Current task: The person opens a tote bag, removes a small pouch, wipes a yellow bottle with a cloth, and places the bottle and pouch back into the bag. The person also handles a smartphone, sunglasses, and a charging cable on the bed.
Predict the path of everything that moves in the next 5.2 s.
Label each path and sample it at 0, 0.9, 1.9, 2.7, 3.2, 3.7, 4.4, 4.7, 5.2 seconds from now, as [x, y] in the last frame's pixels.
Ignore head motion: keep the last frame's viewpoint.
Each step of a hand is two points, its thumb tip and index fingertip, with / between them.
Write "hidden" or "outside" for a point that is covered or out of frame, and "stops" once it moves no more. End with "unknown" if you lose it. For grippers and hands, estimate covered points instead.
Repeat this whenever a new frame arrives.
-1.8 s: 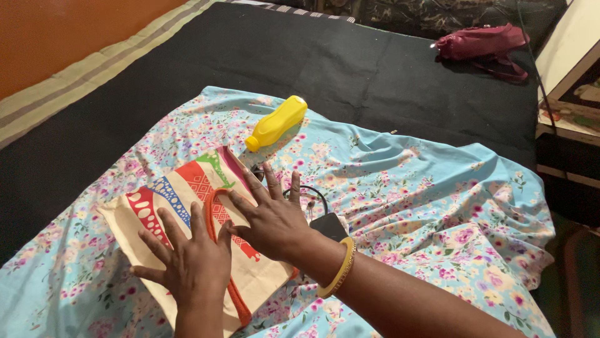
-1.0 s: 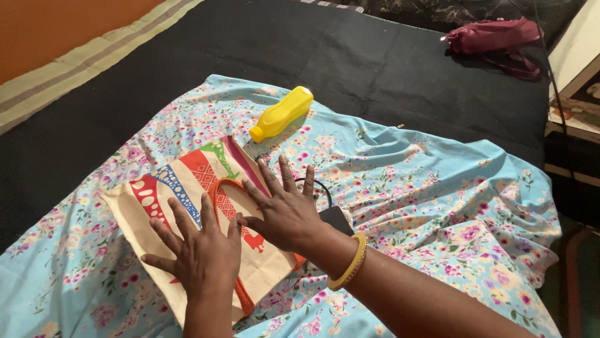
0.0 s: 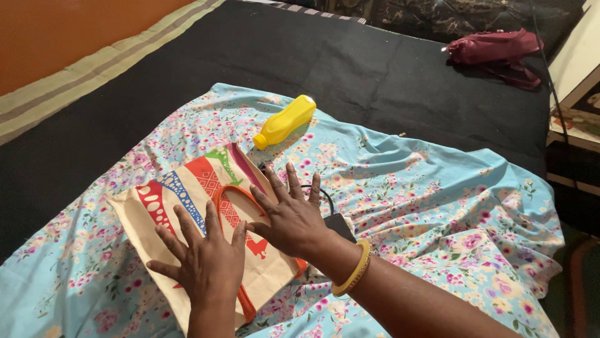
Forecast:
beige giraffe-print tote bag with orange handles: [208, 231] [208, 231] [208, 231] [208, 231] [209, 236] [192, 228] [242, 242] [251, 225] [264, 224]
left hand: [244, 225]/[209, 201] [244, 226]/[208, 201] [244, 226]/[209, 204] [251, 236]/[220, 219] [282, 281]/[279, 268] [219, 222]/[218, 220] [222, 181]/[225, 165] [230, 166]/[235, 154] [258, 178]/[258, 173]
right hand: [244, 226]/[253, 187] [245, 228]/[254, 187] [245, 228]/[254, 188] [253, 234]/[258, 191] [289, 239]/[280, 207] [278, 218]/[281, 181] [326, 169]/[328, 149] [336, 179]/[333, 153] [336, 203]/[327, 156]

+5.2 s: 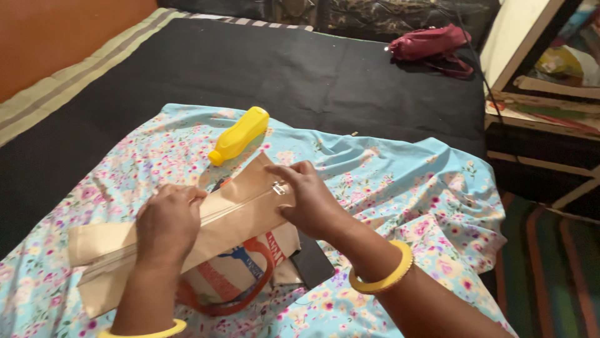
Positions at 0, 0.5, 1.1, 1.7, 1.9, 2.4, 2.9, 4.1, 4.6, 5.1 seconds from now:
beige giraffe-print tote bag with orange handles: [211, 242] [198, 242] [203, 244] [201, 245] [201, 246] [230, 230] [231, 239] [204, 241] [197, 245] [193, 247]
left hand: [202, 198]/[203, 192] [274, 197]/[264, 186] [281, 198]/[280, 181] [270, 182]/[273, 177] [275, 184]/[276, 179] [273, 185]/[266, 181] [229, 204]/[223, 203] [210, 212]/[201, 213] [176, 228]/[168, 230] [175, 224]/[165, 230]
right hand: [280, 211]/[267, 168] [277, 209]/[267, 162] [275, 211]/[269, 162] [280, 191]/[275, 168] [282, 186]/[278, 178] [281, 186]/[277, 181] [283, 187]/[278, 180] [237, 238]/[229, 209] [237, 236]/[230, 209] [214, 240]/[186, 218]

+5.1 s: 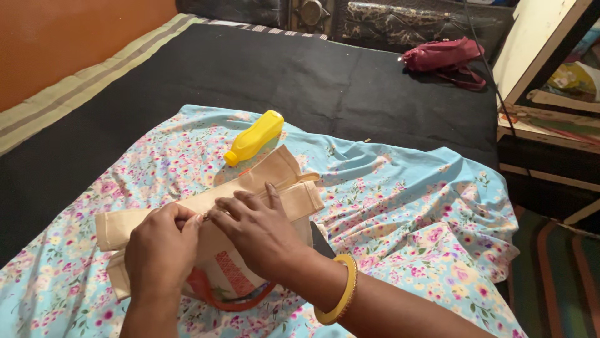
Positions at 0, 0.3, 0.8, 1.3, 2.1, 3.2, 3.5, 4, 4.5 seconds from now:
left hand: [199, 217]/[189, 222] [188, 222]/[177, 226] [166, 231]/[156, 236] [168, 231]/[157, 236] [141, 241]/[131, 247] [123, 251]/[116, 255] [127, 255]/[118, 257] [110, 249]/[104, 252] [102, 252]/[97, 255]
right hand: [237, 233]/[211, 211] [240, 235]/[213, 212] [243, 235]/[213, 211] [206, 251]/[182, 223] [204, 249]/[179, 225] [193, 268]/[158, 240] [190, 272]/[155, 239] [191, 262]/[151, 237] [134, 273]/[118, 244]

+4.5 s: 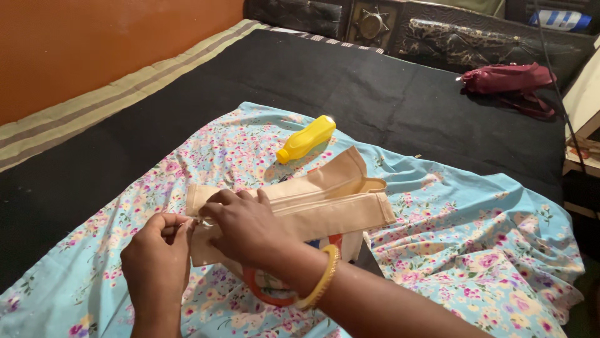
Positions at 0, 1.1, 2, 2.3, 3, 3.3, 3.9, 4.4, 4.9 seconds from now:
beige giraffe-print tote bag with orange handles: [289, 228] [291, 228] [293, 229] [298, 227] [287, 238] [269, 228] [280, 224] [206, 238] [201, 240]
left hand: [189, 222]/[183, 224] [153, 233]/[148, 237] [280, 215]/[277, 198] [273, 201]/[272, 186] [238, 167]/[243, 168] [220, 171]/[225, 167] [264, 174]/[270, 171] [163, 174]/[176, 168] [183, 200]/[183, 174]
right hand: [213, 244]/[202, 216] [208, 225]/[206, 223] [306, 254]/[287, 222] [313, 275]/[297, 241] [316, 278]/[303, 262] [318, 261]/[300, 250] [313, 244]/[294, 237] [255, 270]/[235, 265] [236, 295]/[214, 257]

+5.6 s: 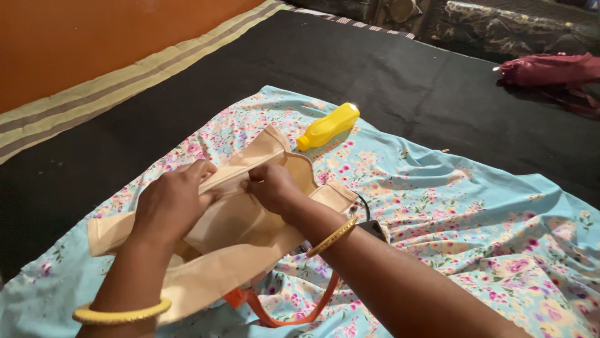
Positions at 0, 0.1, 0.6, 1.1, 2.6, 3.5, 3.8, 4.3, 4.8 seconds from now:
small brown pouch: hidden hidden hidden hidden hidden [238, 204] [228, 188] [386, 172] [392, 211]
left hand: [216, 196]/[211, 170] [222, 186]/[211, 164] [246, 182]/[234, 187] [222, 208]/[217, 202] [230, 211]/[228, 210] [236, 209]/[245, 200] [227, 170]/[220, 151] [358, 123]/[349, 104] [244, 215]/[235, 222]
right hand: [244, 186]/[246, 184] [242, 183]/[246, 192] [240, 178]/[238, 190] [243, 178]/[247, 181] [239, 187]/[242, 191] [247, 183]/[252, 193] [251, 190]/[254, 197] [243, 197]/[241, 200] [232, 196]/[245, 206]

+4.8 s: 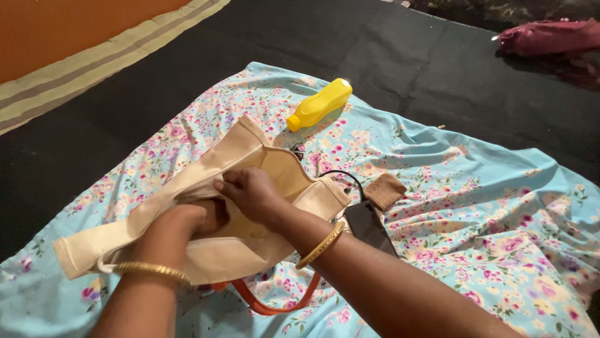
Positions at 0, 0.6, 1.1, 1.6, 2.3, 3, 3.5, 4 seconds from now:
beige giraffe-print tote bag with orange handles: [211, 211] [217, 210] [200, 204] [185, 202] [167, 224] [177, 227] [152, 252] [156, 248]
left hand: [230, 204]/[222, 211] [214, 205]/[217, 201] [217, 265]/[206, 207] [151, 245]/[155, 200] [136, 301]/[136, 244] [174, 246]/[162, 212] [88, 290]/[84, 267] [153, 294]/[100, 235]
right hand: [216, 184]/[231, 194] [226, 171]/[231, 175] [261, 272]/[228, 225] [241, 210]/[220, 207] [227, 212]/[208, 213] [265, 234]/[238, 183] [216, 252]/[183, 198] [267, 228]/[234, 177]

